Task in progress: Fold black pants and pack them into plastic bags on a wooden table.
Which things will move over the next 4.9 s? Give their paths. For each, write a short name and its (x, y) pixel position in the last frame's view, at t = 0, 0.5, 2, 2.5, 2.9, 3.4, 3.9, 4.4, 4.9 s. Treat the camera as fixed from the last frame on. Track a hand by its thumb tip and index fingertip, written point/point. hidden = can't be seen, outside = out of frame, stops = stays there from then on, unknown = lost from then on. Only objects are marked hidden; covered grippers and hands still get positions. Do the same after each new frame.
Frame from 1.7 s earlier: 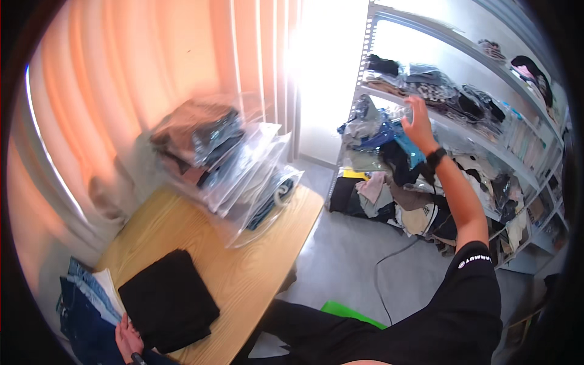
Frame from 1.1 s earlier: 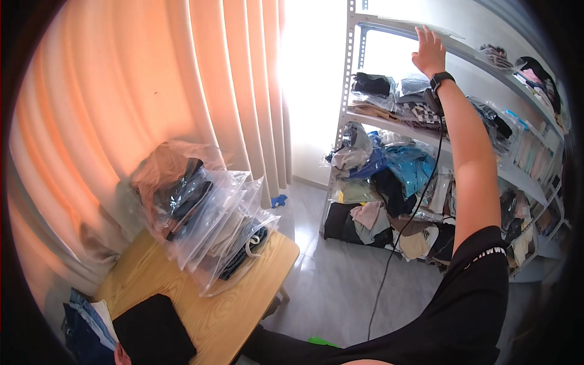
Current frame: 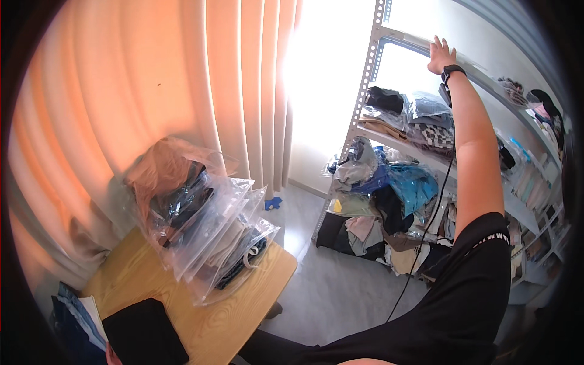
folded black pants: (144, 335) (144, 335) (144, 335) (144, 335) (147, 333) (169, 347) (174, 351) (201, 347) (229, 362)
clear plastic bag: (436, 46) (434, 46) (431, 49) (428, 58) (349, 218) (220, 335) (122, 336) (138, 355) (138, 355)
left hand: (117, 358)/(117, 347) (109, 348)/(113, 344) unknown
right hand: (439, 63)/(434, 42) (436, 60)/(434, 41) (433, 65)/(432, 51) (436, 96)/(441, 73) (364, 223)/(376, 208) outside (233, 348)/(213, 337) (246, 361)/(246, 337) (268, 360)/(260, 344)

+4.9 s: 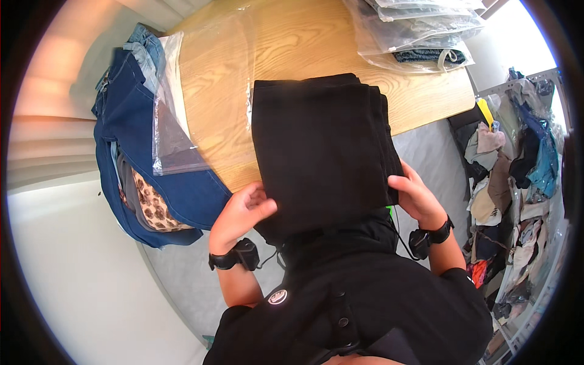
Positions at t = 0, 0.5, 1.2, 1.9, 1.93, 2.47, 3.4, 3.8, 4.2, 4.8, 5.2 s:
folded black pants: (324, 153) (325, 161) (335, 181) (288, 195) (289, 195) (286, 174) (351, 168) (338, 174) (325, 187) (303, 175) (288, 117)
clear plastic bag: (203, 96) (203, 96) (203, 96) (203, 96) (203, 96) (203, 96) (203, 96) (203, 96) (209, 88) (232, 73) (257, 51)
left hand: (280, 202)/(278, 185) (294, 199)/(279, 169) (294, 170)/(306, 162) unknown
right hand: (390, 178)/(381, 152) (385, 195)/(372, 162) (390, 228)/(369, 194) (300, 272)/(301, 265) (301, 272)/(302, 265) (376, 209)/(352, 128) (372, 170)/(359, 164) (348, 177)/(331, 178) (323, 177)/(305, 188) (316, 171)/(291, 183) (324, 96)/(297, 102)

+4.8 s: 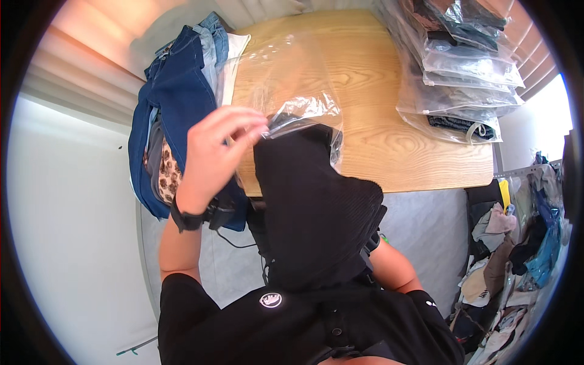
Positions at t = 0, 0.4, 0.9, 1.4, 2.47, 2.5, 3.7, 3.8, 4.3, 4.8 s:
folded black pants: (315, 201) (318, 145) (309, 114) (318, 89) (302, 90) (302, 89) (318, 113) (321, 118) (322, 121) (322, 103)
clear plastic bag: (285, 91) (310, 82) (300, 61) (301, 55) (303, 87) (303, 87) (318, 120) (320, 124) (315, 120) (322, 107)
left hand: (263, 129)/(263, 121) (302, 200)/(302, 190) (305, 150)/(250, 68) (264, 113)/(296, 93) (285, 123)/(313, 106) (288, 123)/(316, 107) (325, 178)/(333, 142) (322, 178)/(337, 150) (328, 213)/(344, 193) (315, 184)/(282, 143)
right hand: (326, 199)/(301, 202) (354, 135)/(330, 134) (324, 97)/(329, 64) (290, 67)/(308, 26) (320, 130)/(298, 85) (319, 125)/(297, 81) (369, 160)/(353, 147) (368, 152)/(348, 145) (338, 133)/(324, 123) (344, 105)/(328, 96)

